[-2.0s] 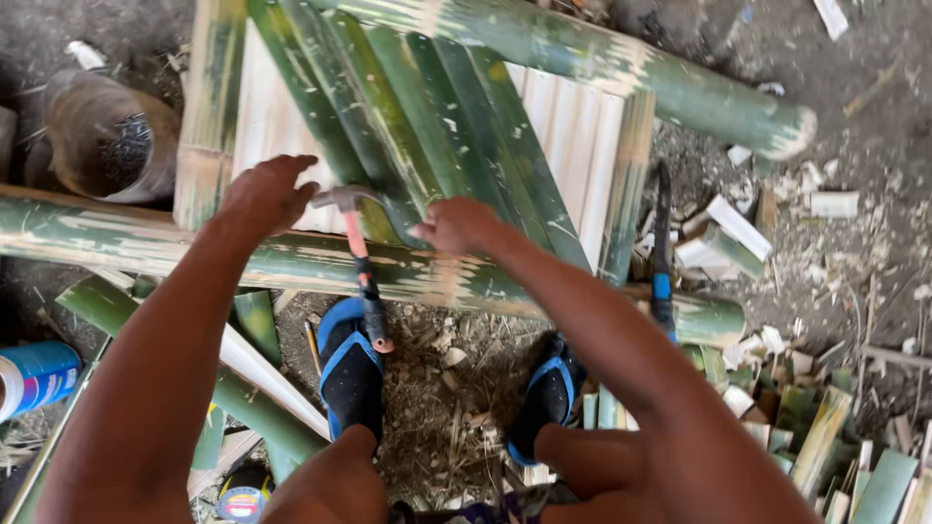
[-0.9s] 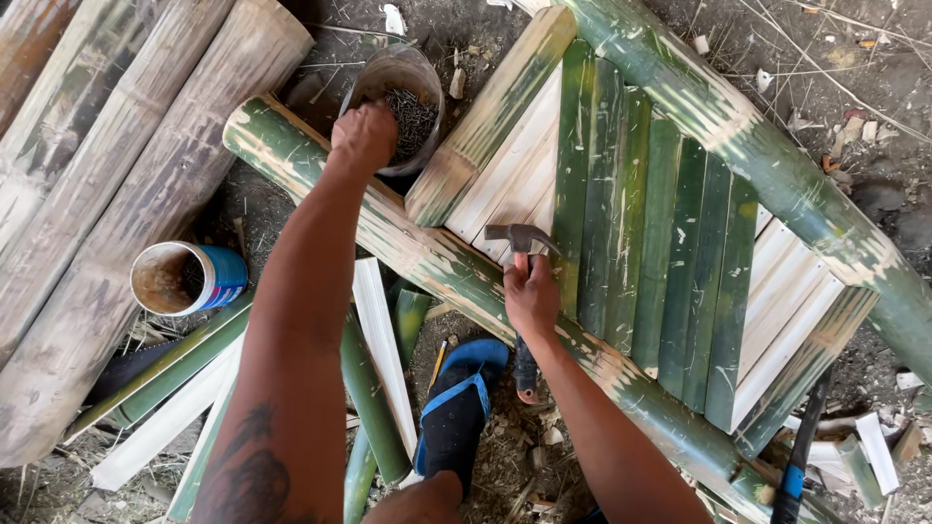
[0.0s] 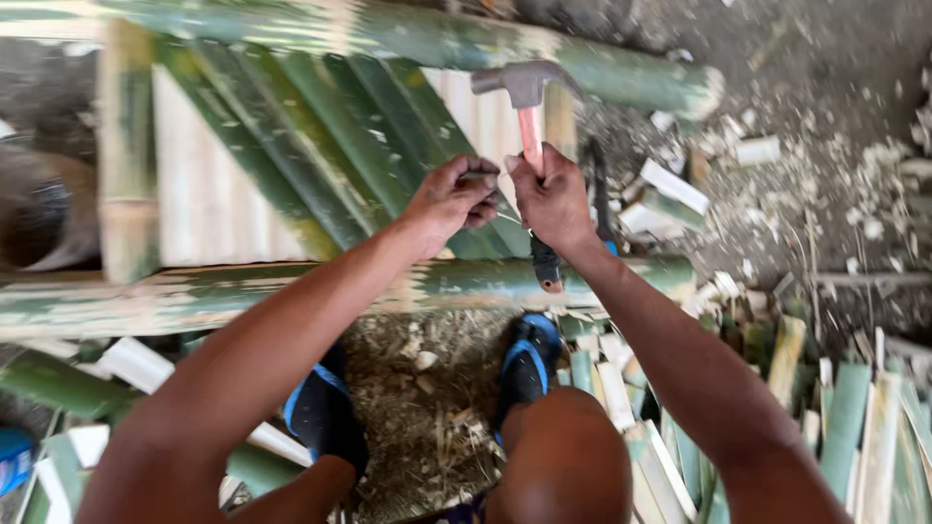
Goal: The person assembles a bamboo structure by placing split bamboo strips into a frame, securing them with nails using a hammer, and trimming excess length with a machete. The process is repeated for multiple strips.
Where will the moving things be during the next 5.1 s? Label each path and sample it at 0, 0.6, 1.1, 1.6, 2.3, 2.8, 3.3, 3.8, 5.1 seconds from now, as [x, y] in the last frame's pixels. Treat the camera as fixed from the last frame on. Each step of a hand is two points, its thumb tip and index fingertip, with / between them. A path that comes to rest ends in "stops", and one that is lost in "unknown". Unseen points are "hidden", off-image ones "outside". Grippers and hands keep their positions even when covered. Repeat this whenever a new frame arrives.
claw hammer with orange and black handle: [533, 157] [577, 282] [573, 269] [570, 266] [562, 274] [572, 262] [557, 276] [540, 228] [435, 88]
left hand: [488, 181]/[492, 184] [527, 258]/[527, 245] [529, 259]/[526, 256] [529, 258]/[527, 245] [505, 253]/[527, 234] [503, 249]/[526, 233] [509, 248]/[525, 226] [523, 236]/[526, 213] [391, 80]/[390, 66]
right hand: [515, 163]/[523, 179] [572, 294]/[583, 297] [568, 280]/[581, 279] [566, 274]/[576, 279] [564, 283]/[575, 282] [570, 275]/[575, 281] [554, 286]/[567, 282] [525, 222]/[530, 236] [442, 100]/[432, 76]

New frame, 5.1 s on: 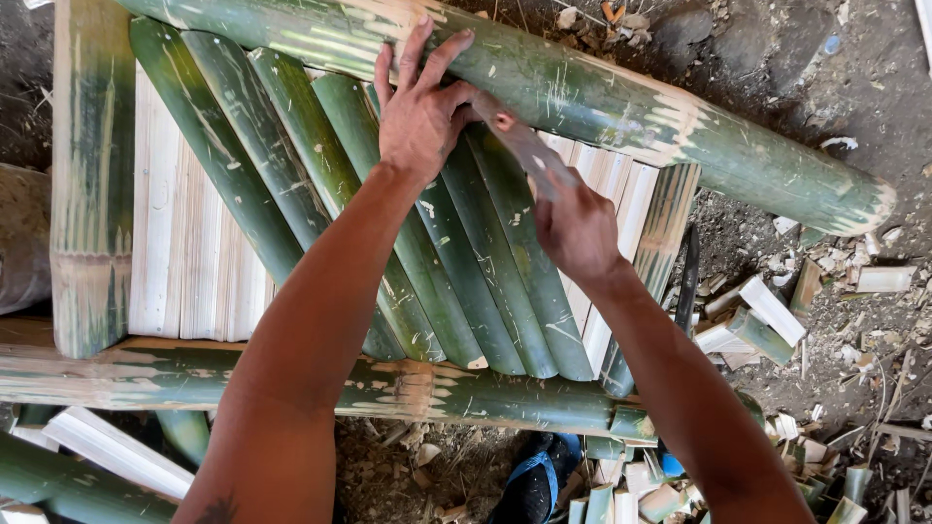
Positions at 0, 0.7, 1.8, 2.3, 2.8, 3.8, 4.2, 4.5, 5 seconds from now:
claw hammer with orange and black handle: [536, 164] [564, 163] [535, 141] [597, 219] [497, 320] stops
machete with blue handle: [686, 298] [686, 298] [686, 298] [686, 298] [686, 298] [686, 298] [686, 298] [711, 308] [725, 324]
green split bamboo strip: [73, 488] [73, 488] [73, 488] [73, 488] [73, 488] [158, 478] [99, 422] [457, 326] [658, 449]
left hand: [473, 122]/[476, 105] [477, 144]/[490, 106] [513, 227]/[528, 195] [471, 269]/[501, 229] [249, 392]/[251, 347] outside outside [569, 505]/[511, 417] [658, 497]/[654, 464]
right hand: [541, 189]/[538, 155] [556, 188]/[564, 145] [535, 165]/[541, 146] [582, 245]/[597, 246] [522, 438]/[508, 418] outside outside [739, 451]/[769, 435] [734, 475]/[749, 468]

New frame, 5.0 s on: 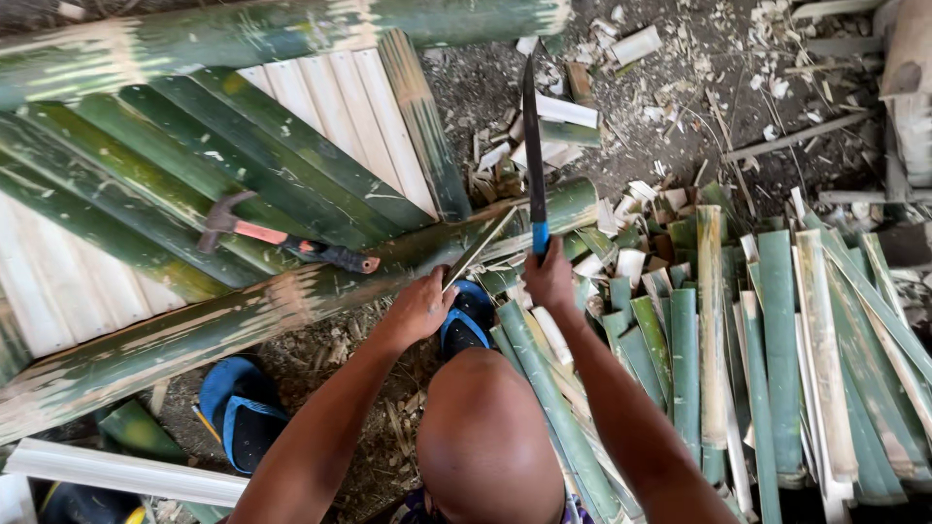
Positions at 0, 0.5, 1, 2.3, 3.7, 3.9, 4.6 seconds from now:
machete with blue handle: [534, 167] [545, 173] [568, 168] [490, 182] [469, 156] [464, 200] [447, 218]
green split bamboo strip: [463, 265] [465, 272] [466, 272] [385, 246] [369, 147] stops
left hand: [450, 287]/[444, 269] [445, 301]/[442, 293] [446, 301]/[442, 290] [395, 217]/[390, 217] [378, 175]/[400, 146] [383, 177]/[404, 147] [383, 181]/[407, 151]
right hand: [534, 252]/[546, 241] [526, 261]/[545, 242] [529, 265]/[543, 252] [488, 254]/[499, 256] [462, 201]/[477, 187] [472, 240]/[489, 211] [462, 243]/[474, 228]

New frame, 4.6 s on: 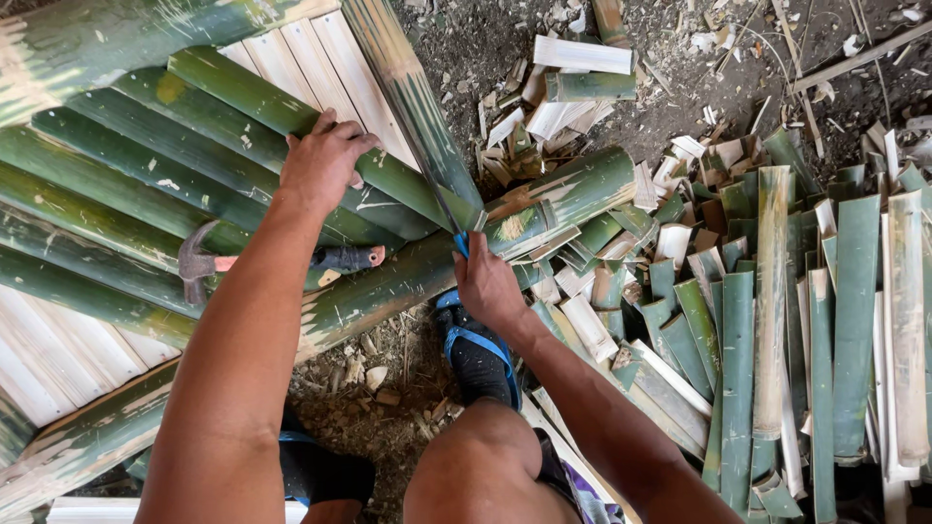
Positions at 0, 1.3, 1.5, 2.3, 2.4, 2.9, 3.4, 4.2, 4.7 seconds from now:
machete with blue handle: [441, 189] [516, 175] [578, 158] [542, 165] [535, 157] [512, 186] [488, 190] [594, 147] [480, 143]
green split bamboo strip: [323, 138] [450, 293] [462, 305] [427, 357] [428, 354] [425, 349] [414, 343] [351, 284] [344, 290]
left hand: [352, 183]/[376, 140] [448, 312]/[433, 290] [462, 324]/[457, 310] [448, 333]/[444, 323] [451, 332]/[444, 325] [453, 327]/[450, 316] [444, 313]/[440, 307] [404, 264]/[419, 236] [403, 271]/[425, 234]
right hand: [458, 253]/[470, 233] [522, 283]/[537, 267] [555, 278]/[573, 259] [521, 291]/[538, 275] [513, 284]/[533, 265] [510, 266]/[528, 253] [502, 263]/[520, 249] [544, 286]/[551, 281] [532, 290]/[546, 266]

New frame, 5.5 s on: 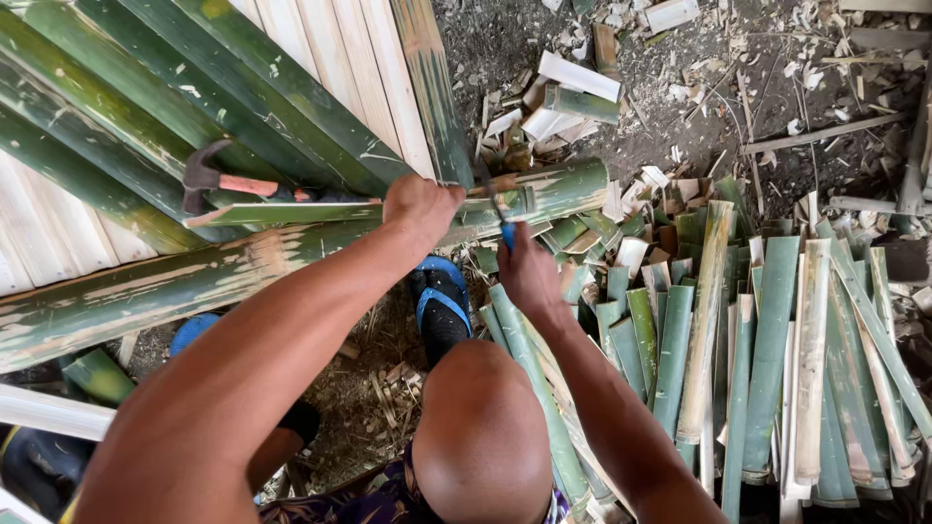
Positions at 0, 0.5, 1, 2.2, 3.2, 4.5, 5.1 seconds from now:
machete with blue handle: [491, 189] [468, 161] [491, 179] [490, 175] [481, 171] [501, 110] [494, 106]
green split bamboo strip: [357, 211] [366, 220] [362, 212] [357, 180] [362, 187] [336, 79] [343, 74]
left hand: [417, 217]/[444, 186] [429, 214]/[448, 189] [425, 209]/[447, 186] [425, 192]/[447, 172] [418, 200]/[440, 174] [392, 110]/[404, 96] [377, 113]/[382, 68]
right hand: [504, 249]/[518, 235] [500, 240]/[514, 233] [500, 234]/[516, 228] [507, 235]/[522, 221] [505, 241]/[519, 233] [499, 178]/[523, 146] [415, 148]/[425, 105]

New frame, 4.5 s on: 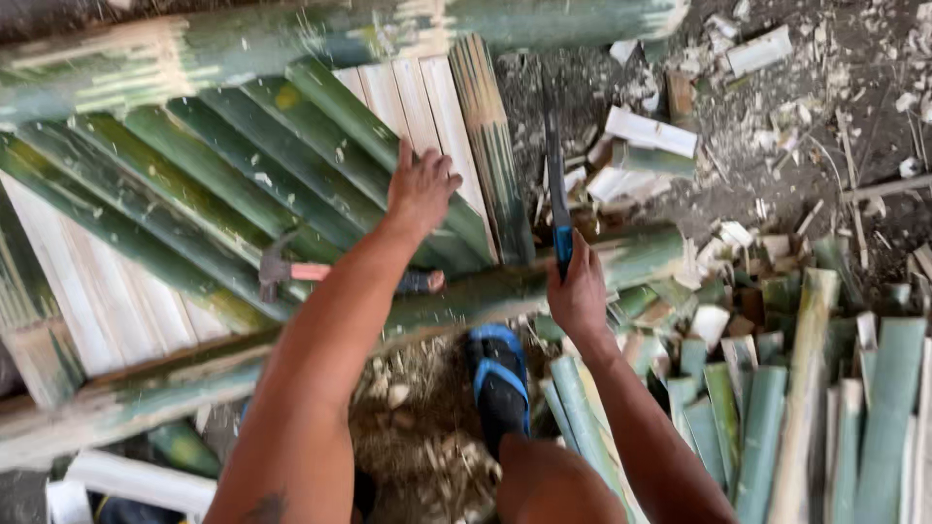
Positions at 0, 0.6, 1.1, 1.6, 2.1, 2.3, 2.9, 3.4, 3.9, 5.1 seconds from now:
claw hammer with orange and black handle: [323, 272] [323, 272] [323, 272] [323, 272] [323, 272] [316, 291] [173, 326] [96, 352] [108, 356] [14, 318]
green split bamboo strip: [390, 153] [398, 150] [401, 156] [385, 147] [418, 136] stops
left hand: [444, 194]/[457, 178] [429, 199]/[436, 155] [425, 192]/[433, 155] [410, 205]/[421, 157] [180, 347]/[175, 313] [160, 401]/[150, 369] outside outside outside outside
right hand: [553, 263]/[579, 230] [467, 232]/[478, 191] [501, 200]/[505, 178] [461, 233]/[463, 200] [374, 306]/[367, 275] [364, 314]/[356, 285] [186, 346]/[208, 310] [126, 361]/[138, 339] [123, 364]/[141, 343] [24, 340]/[29, 318]

